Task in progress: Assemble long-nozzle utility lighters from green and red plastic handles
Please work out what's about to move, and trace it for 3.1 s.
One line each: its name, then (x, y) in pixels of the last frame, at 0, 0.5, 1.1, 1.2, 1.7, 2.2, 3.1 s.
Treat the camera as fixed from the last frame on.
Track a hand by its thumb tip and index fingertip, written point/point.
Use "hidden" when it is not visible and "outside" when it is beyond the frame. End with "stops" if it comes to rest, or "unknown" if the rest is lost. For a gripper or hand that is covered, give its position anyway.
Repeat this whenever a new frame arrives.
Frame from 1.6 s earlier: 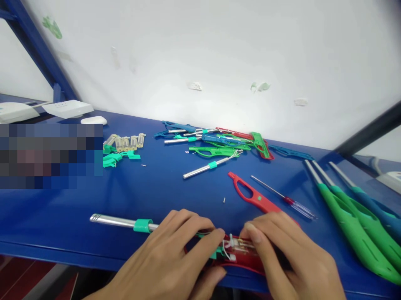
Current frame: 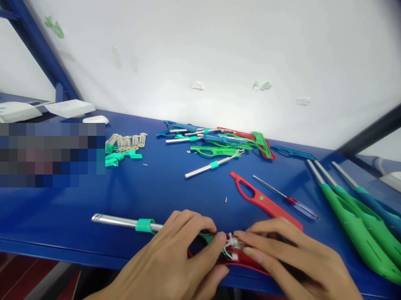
left hand: (222, 254)/(224, 242) (222, 255)/(228, 249) (216, 253)/(225, 245) (216, 254)/(223, 247) (213, 249)/(225, 249) (214, 248)/(222, 249) (211, 245)/(225, 242)
right hand: (254, 245)/(237, 242) (255, 245)/(233, 250) (255, 240)/(236, 237) stops

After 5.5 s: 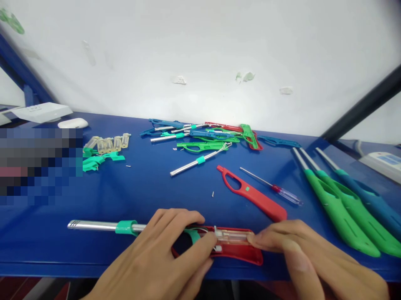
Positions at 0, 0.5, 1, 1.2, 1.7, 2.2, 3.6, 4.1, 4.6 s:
red long-nozzle lighter body: (193, 238) (195, 240) (195, 240) (195, 240) (196, 246) (194, 245) (177, 229) stops
red handle cover half: (251, 193) (251, 193) (251, 193) (251, 193) (251, 193) (251, 193) (219, 225) (208, 229) (210, 229)
left hand: (201, 250)/(213, 243) (192, 246)/(214, 241) (188, 247)/(212, 250) (191, 242)/(210, 248) (203, 251)/(215, 256) (218, 250)/(224, 230) (161, 211)/(185, 206) (153, 224)/(180, 212) (156, 224)/(182, 211)

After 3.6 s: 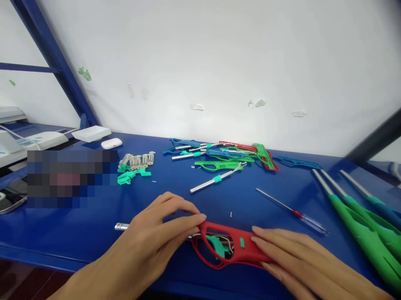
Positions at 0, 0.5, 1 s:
red handle cover half: (241, 245) (230, 248) (230, 249)
left hand: (188, 225)/(210, 222) (179, 238)/(205, 228) (182, 237)/(206, 228)

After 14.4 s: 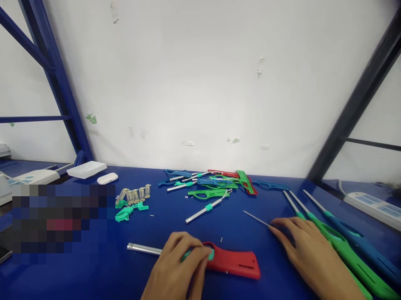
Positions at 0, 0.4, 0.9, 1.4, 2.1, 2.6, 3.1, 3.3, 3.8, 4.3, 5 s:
red long-nozzle lighter body: (204, 257) (227, 264) (227, 264) (227, 264) (227, 264) (227, 264) (227, 264) (227, 264) (220, 257) (219, 259) (218, 260)
red handle cover half: (226, 261) (239, 259) (239, 259) (239, 259) (239, 259) (239, 259) (239, 259) (239, 259) (256, 257) (264, 266) (264, 264)
screwdriver with purple and red handle: (269, 226) (275, 222) (279, 227) (287, 229) (285, 242) (284, 241) (284, 241) (288, 245) (324, 235) (289, 227) (294, 229)
small silver screw: (221, 239) (221, 239) hidden hidden (234, 240) (235, 238) (235, 239) (237, 243) hidden hidden hidden
left hand: (202, 253)/(218, 250) (206, 230)/(220, 238) (220, 237)/(216, 242) (219, 225)/(220, 230) (226, 237)/(229, 245) (227, 237)/(230, 244) (228, 237)/(230, 245) (229, 239)/(231, 248) (251, 260)/(256, 263) (256, 259)/(259, 265) (253, 261)/(253, 262)
right hand: (273, 227)/(272, 226) (273, 225)/(272, 225) (272, 228)/(271, 228) (275, 229)/(277, 230) (283, 228)/(276, 243) (285, 229)/(279, 243) (282, 228)/(280, 245) (285, 233)/(284, 252) (289, 225)/(287, 245) (254, 217)/(267, 239) (257, 217)/(278, 245)

